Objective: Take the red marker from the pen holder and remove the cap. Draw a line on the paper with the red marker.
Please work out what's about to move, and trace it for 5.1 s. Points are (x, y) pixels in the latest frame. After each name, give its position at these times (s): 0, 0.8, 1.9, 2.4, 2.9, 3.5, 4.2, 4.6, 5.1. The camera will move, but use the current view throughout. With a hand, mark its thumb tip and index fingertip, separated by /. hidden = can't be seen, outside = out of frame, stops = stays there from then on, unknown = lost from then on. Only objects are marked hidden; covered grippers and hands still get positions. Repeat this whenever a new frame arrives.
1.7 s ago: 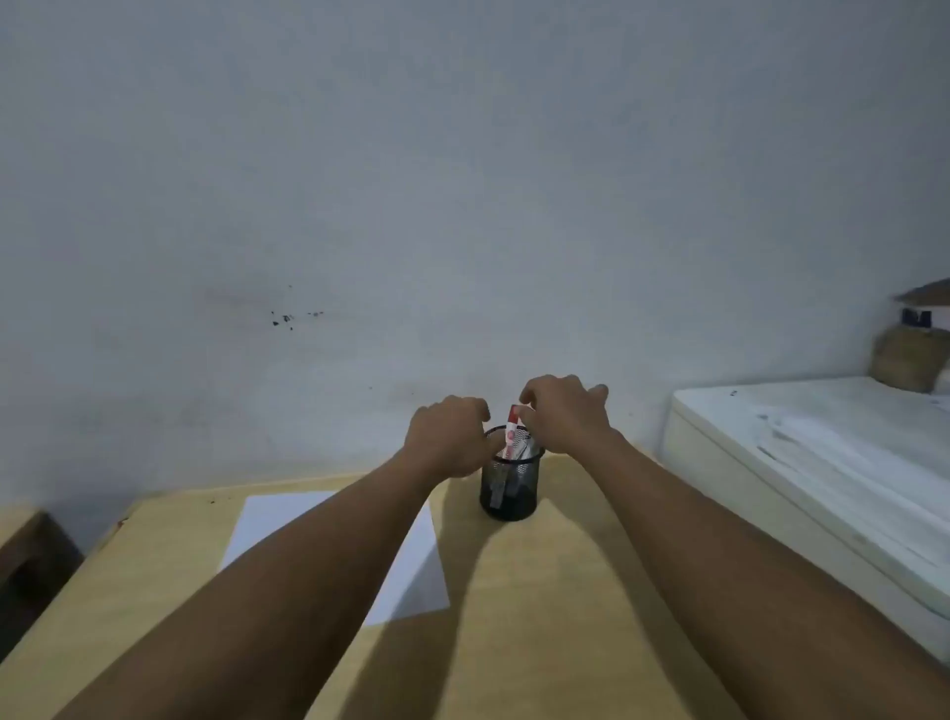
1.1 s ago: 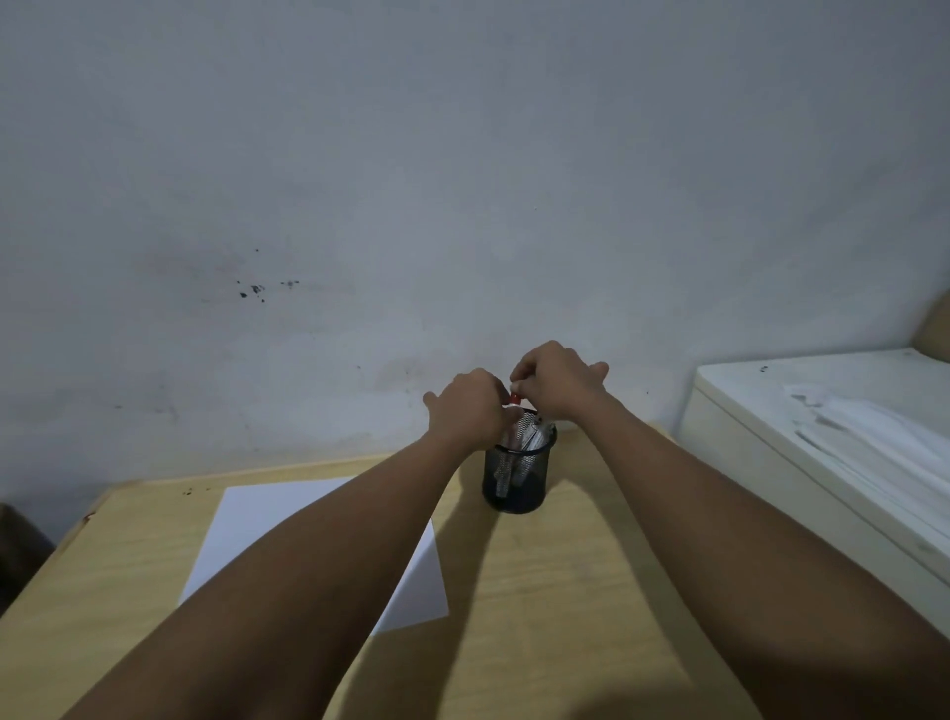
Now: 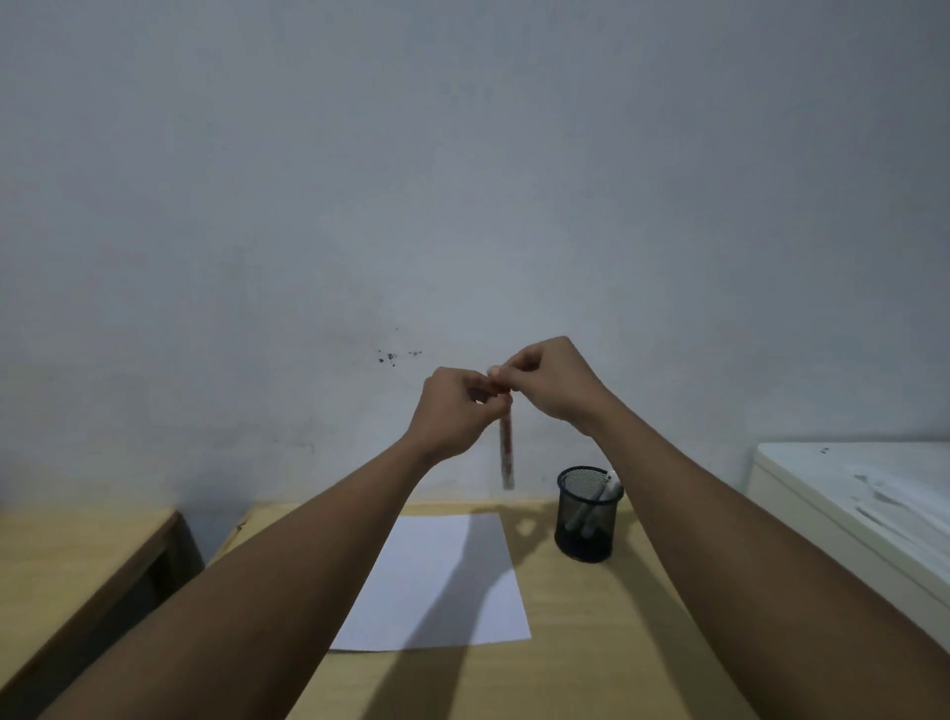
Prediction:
red marker: (506, 436) (462, 443) (482, 419) (450, 465) (412, 481) (402, 499) (391, 494) (392, 494) (401, 482)
red marker cap: (502, 386) (466, 388) (466, 367) (382, 428) (351, 534) (346, 554) stops
left hand: (503, 397)/(504, 396) (466, 414)/(468, 420) (468, 359)/(470, 350) (384, 437)/(379, 430) (350, 533)/(351, 530) (349, 557)/(352, 546) stops
right hand: (492, 367)/(497, 381) (461, 373)/(457, 381) (478, 421)/(479, 421) (449, 461)/(444, 455) (389, 479)/(399, 480) (374, 506)/(375, 513) (358, 505)/(361, 520) (357, 504)/(361, 521) (367, 490)/(366, 499)

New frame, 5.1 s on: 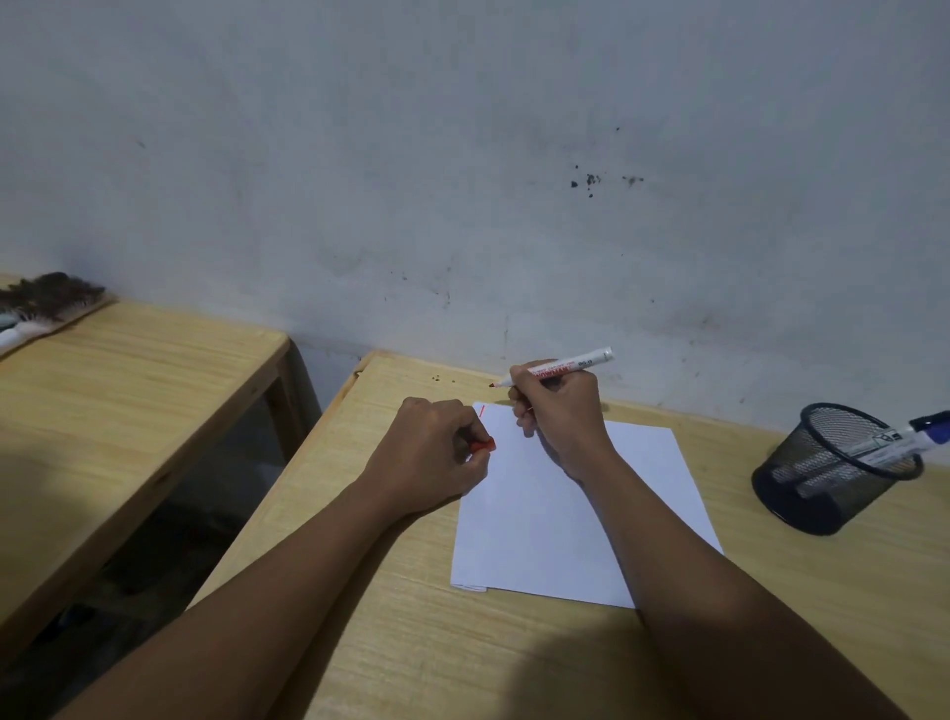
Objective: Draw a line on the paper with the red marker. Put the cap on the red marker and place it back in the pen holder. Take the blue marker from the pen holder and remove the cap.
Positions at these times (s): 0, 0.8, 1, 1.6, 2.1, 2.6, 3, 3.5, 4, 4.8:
red marker: (555, 368) (823, 300) (876, 289) (907, 317) (901, 375) (927, 410) (878, 447) (871, 456) stops
red marker cap: (484, 445) (663, 317) (733, 298) (816, 304) (937, 299) outside outside (932, 422) stops
blue marker: (865, 463) (865, 463) (865, 463) (865, 463) (865, 463) (865, 463) (865, 448) (865, 428) (865, 408) (885, 338)
blue marker cap: (938, 430) (938, 430) (938, 430) (938, 430) (938, 430) (938, 430) (936, 412) (933, 389) (929, 366) (906, 254)
left hand: (486, 448)/(487, 442) (673, 327)/(683, 315) (750, 311)/(752, 301) (829, 318)/(853, 299) outside (930, 427)/(877, 348) (857, 484)/(808, 384) (885, 481)/(822, 379) (913, 455)/(831, 380) (941, 293)/(912, 299)
right hand: (514, 371)/(513, 382) (798, 287)/(783, 297) (865, 277)/(832, 288) (912, 288)/(848, 313) (941, 365)/(943, 332) outside outside outside/(949, 437) outside/(948, 363) (896, 352)/(908, 339)

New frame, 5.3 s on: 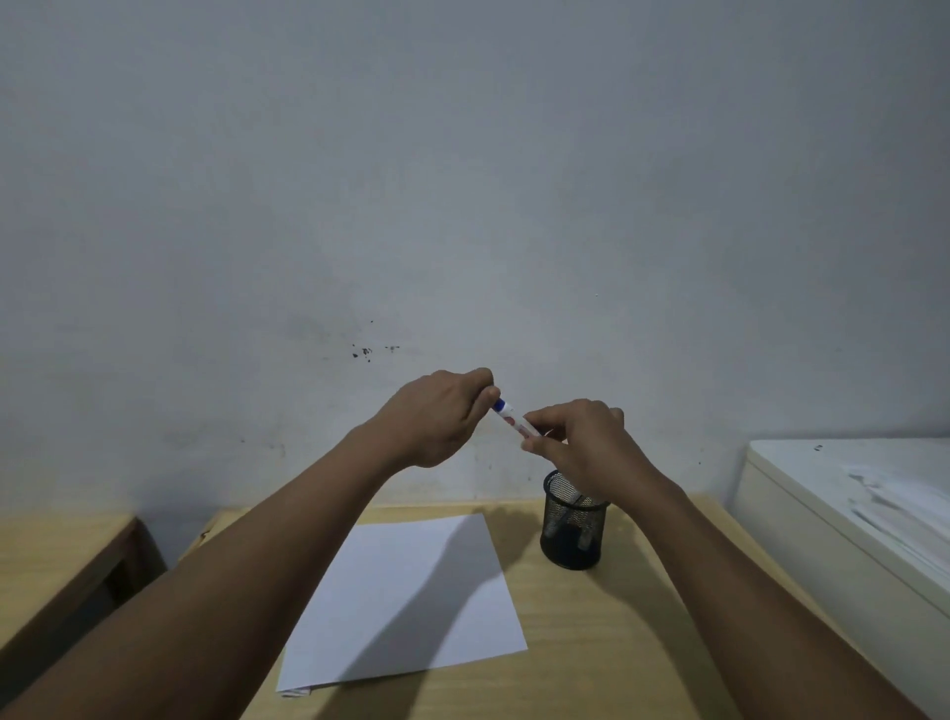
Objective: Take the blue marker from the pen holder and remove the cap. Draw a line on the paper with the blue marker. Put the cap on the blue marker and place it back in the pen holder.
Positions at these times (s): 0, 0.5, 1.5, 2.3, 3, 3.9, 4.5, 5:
blue marker: (527, 430) (509, 445) (377, 504) (383, 501) (488, 416) (575, 406) (581, 447) (616, 475)
blue marker cap: (496, 402) (419, 406) (318, 568) (317, 566) (378, 446) (499, 410) (572, 406) (644, 442)
left hand: (494, 381)/(480, 405) (409, 391)/(413, 425) (311, 561)/(318, 561) (308, 559)/(314, 563) (373, 447)/(384, 445) (497, 413)/(508, 401) (571, 407)/(574, 387) (592, 502)/(556, 442)
right hand: (522, 431)/(514, 424) (500, 445)/(490, 423) (340, 520)/(341, 530) (345, 511)/(344, 527) (460, 421)/(470, 413) (564, 402)/(553, 404) (567, 442)/(577, 438) (623, 467)/(637, 425)

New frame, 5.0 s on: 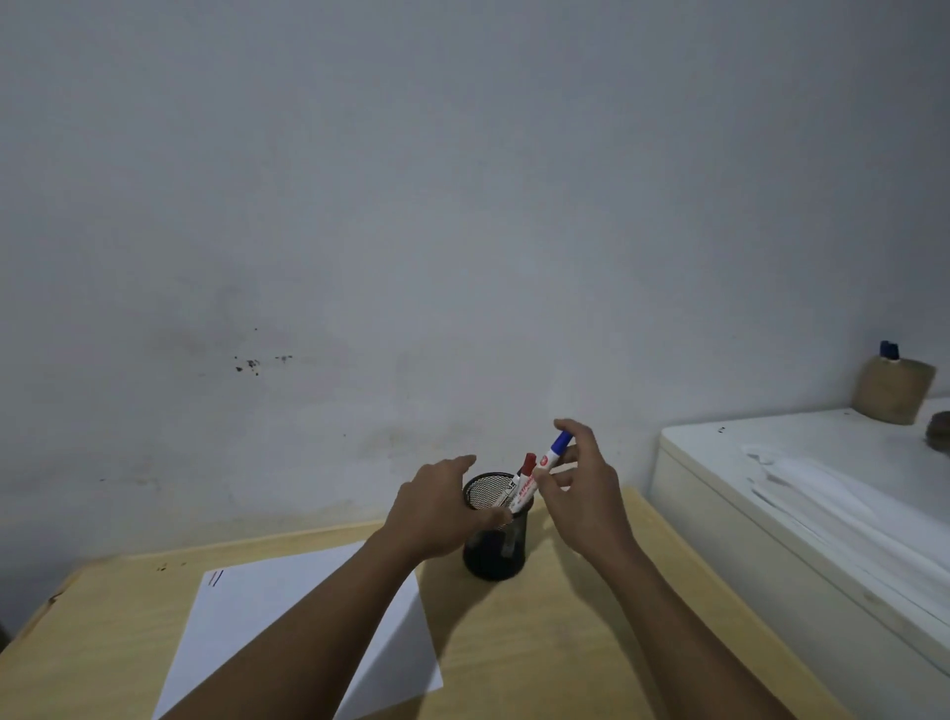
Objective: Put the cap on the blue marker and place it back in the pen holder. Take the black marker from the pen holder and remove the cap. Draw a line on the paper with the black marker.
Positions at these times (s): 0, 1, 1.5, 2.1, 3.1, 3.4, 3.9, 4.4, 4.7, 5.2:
blue marker: (534, 478) (503, 512) stops
blue marker cap: (561, 441) (523, 454) (506, 460) stops
black marker: hidden (496, 493) (481, 471) (428, 390) (296, 474) (268, 531) (265, 529) (270, 533) (268, 534) (282, 510)
black marker cap: hidden (507, 465) (482, 435) (348, 387) (145, 535) hidden hidden hidden hidden hidden
left hand: (510, 510)/(473, 448) (505, 516)/(469, 458) (498, 454)/(481, 438) (384, 381)/(391, 389) (147, 504)/(139, 572) (176, 620)/(190, 635) (179, 624)/(196, 631) (180, 621)/(200, 612) (181, 621)/(201, 617) (173, 616)/(184, 625)
right hand: (540, 470)/(553, 424) (513, 455)/(519, 440) (483, 420)/(501, 401) (447, 400)/(445, 398) (263, 468)/(256, 483) (229, 548)/(232, 555) (231, 550)/(238, 569) (238, 550)/(244, 572) (236, 551)/(240, 572) (249, 522)/(248, 526)

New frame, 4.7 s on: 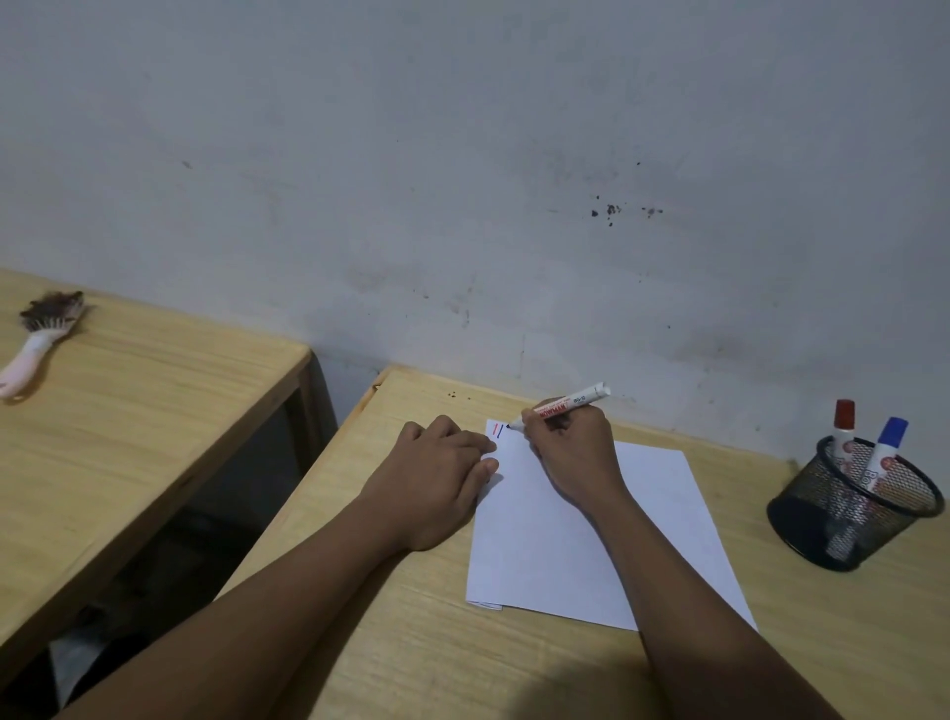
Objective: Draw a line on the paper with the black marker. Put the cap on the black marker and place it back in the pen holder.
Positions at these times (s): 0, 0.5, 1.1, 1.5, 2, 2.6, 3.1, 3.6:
black marker: (563, 405) (598, 390) (943, 410) outside outside outside outside (899, 491)
black marker cap: hidden hidden (738, 385) (912, 411) (917, 383) outside outside (931, 446)
left hand: (490, 458)/(491, 456) (488, 452)/(485, 460) (757, 396)/(759, 389) (941, 435)/(937, 417) outside/(936, 385) outside (908, 492)/(830, 436) (903, 486)/(833, 451)
right hand: (528, 410)/(528, 430) (558, 389)/(555, 391) (860, 391)/(854, 393) outside outside outside outside (915, 459)/(916, 453)

